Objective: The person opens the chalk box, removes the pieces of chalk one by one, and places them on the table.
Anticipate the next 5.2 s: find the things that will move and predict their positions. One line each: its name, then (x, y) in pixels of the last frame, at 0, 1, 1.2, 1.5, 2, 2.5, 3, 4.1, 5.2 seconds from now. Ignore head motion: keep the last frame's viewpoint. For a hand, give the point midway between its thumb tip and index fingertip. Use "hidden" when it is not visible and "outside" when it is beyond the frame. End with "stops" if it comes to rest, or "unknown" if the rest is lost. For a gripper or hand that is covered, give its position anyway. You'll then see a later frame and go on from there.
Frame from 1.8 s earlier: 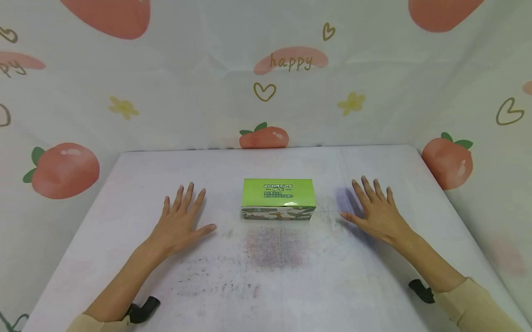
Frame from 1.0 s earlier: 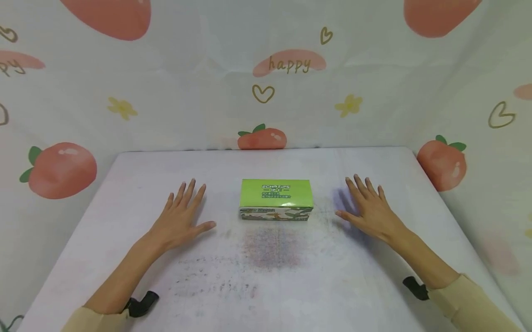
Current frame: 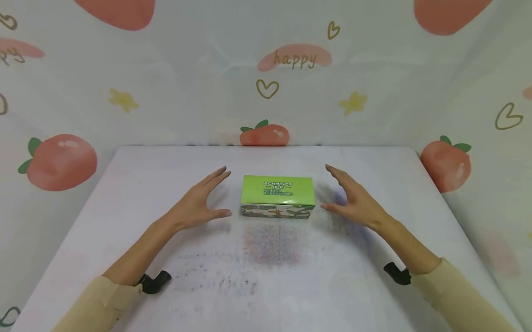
left hand: (228, 192) (245, 192) (246, 192) (246, 191) (245, 191) (245, 192) (245, 192) (243, 193) (251, 186)
right hand: (323, 185) (294, 191) (291, 192) (289, 193) (290, 193) (289, 192) (291, 190) (313, 185) (311, 177)

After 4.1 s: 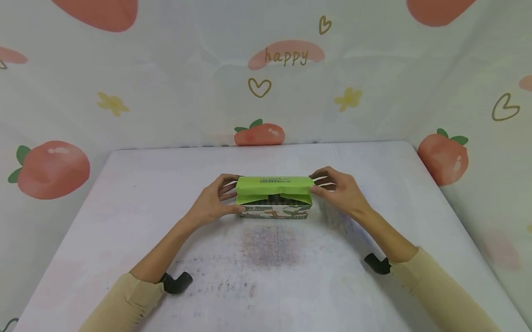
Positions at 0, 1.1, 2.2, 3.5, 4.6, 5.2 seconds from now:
left hand: (238, 195) (247, 187) (248, 189) (234, 175) (234, 182) (243, 185)
right hand: (309, 184) (307, 176) (301, 185) (313, 175) (323, 185) (314, 189)

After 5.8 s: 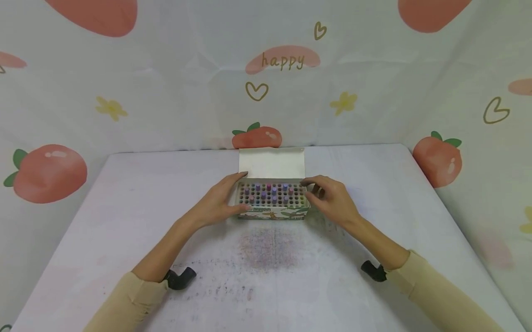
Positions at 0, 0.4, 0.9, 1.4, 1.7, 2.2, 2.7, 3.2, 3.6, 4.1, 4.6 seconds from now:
pink chalk stick: (292, 192) (292, 192) (284, 190) (285, 190) (286, 188) (288, 184) (285, 178) (286, 189) (277, 202) (270, 215) (264, 234)
right hand: (301, 190) (292, 192) (282, 192) (282, 192) (285, 188) (287, 180) (288, 174) (285, 178) (278, 190) (270, 202) (260, 219)

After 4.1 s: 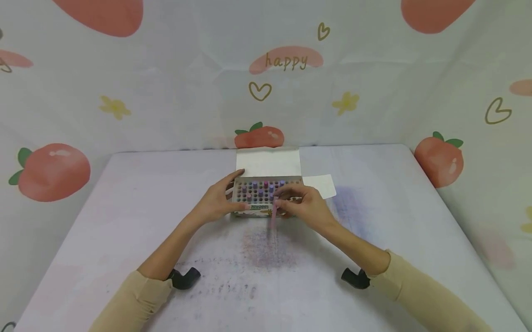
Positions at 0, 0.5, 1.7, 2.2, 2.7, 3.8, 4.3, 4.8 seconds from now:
pink chalk stick: (274, 214) (267, 233) (262, 247) stops
right hand: (273, 201) (263, 218) (259, 234) (259, 235) (261, 232) (277, 200) (281, 192) (282, 197)

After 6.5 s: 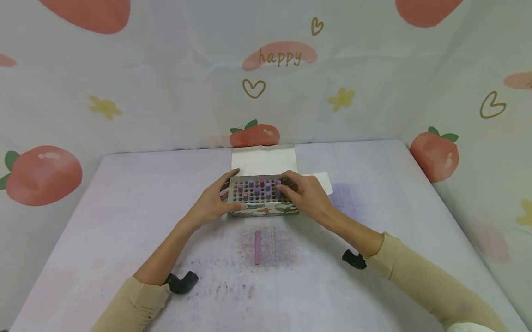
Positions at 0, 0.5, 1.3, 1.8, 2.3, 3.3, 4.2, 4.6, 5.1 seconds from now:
purple chalk stick: (278, 187) (280, 186) (272, 211) (269, 227) (265, 244) (262, 249) stops
right hand: (275, 185) (275, 178) (269, 198) (265, 214) (261, 229) (261, 237) (263, 221) (270, 202) (274, 185)

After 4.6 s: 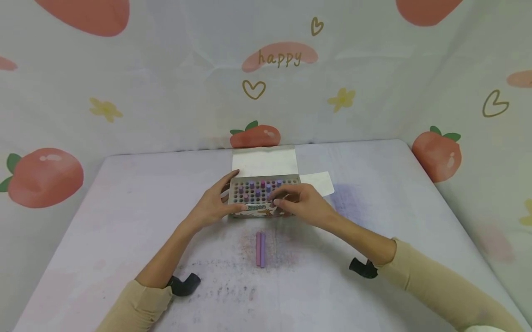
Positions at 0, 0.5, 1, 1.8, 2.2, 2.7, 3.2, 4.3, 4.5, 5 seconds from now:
blue-violet chalk stick: (279, 184) (279, 184) (279, 184) (279, 185) (279, 185) (279, 183) (282, 181) (284, 183) (284, 188) (284, 204)
right hand: (270, 203) (274, 186) (280, 178) (276, 184) (275, 186) (275, 183) (277, 180) (281, 174) (281, 177) (280, 193)

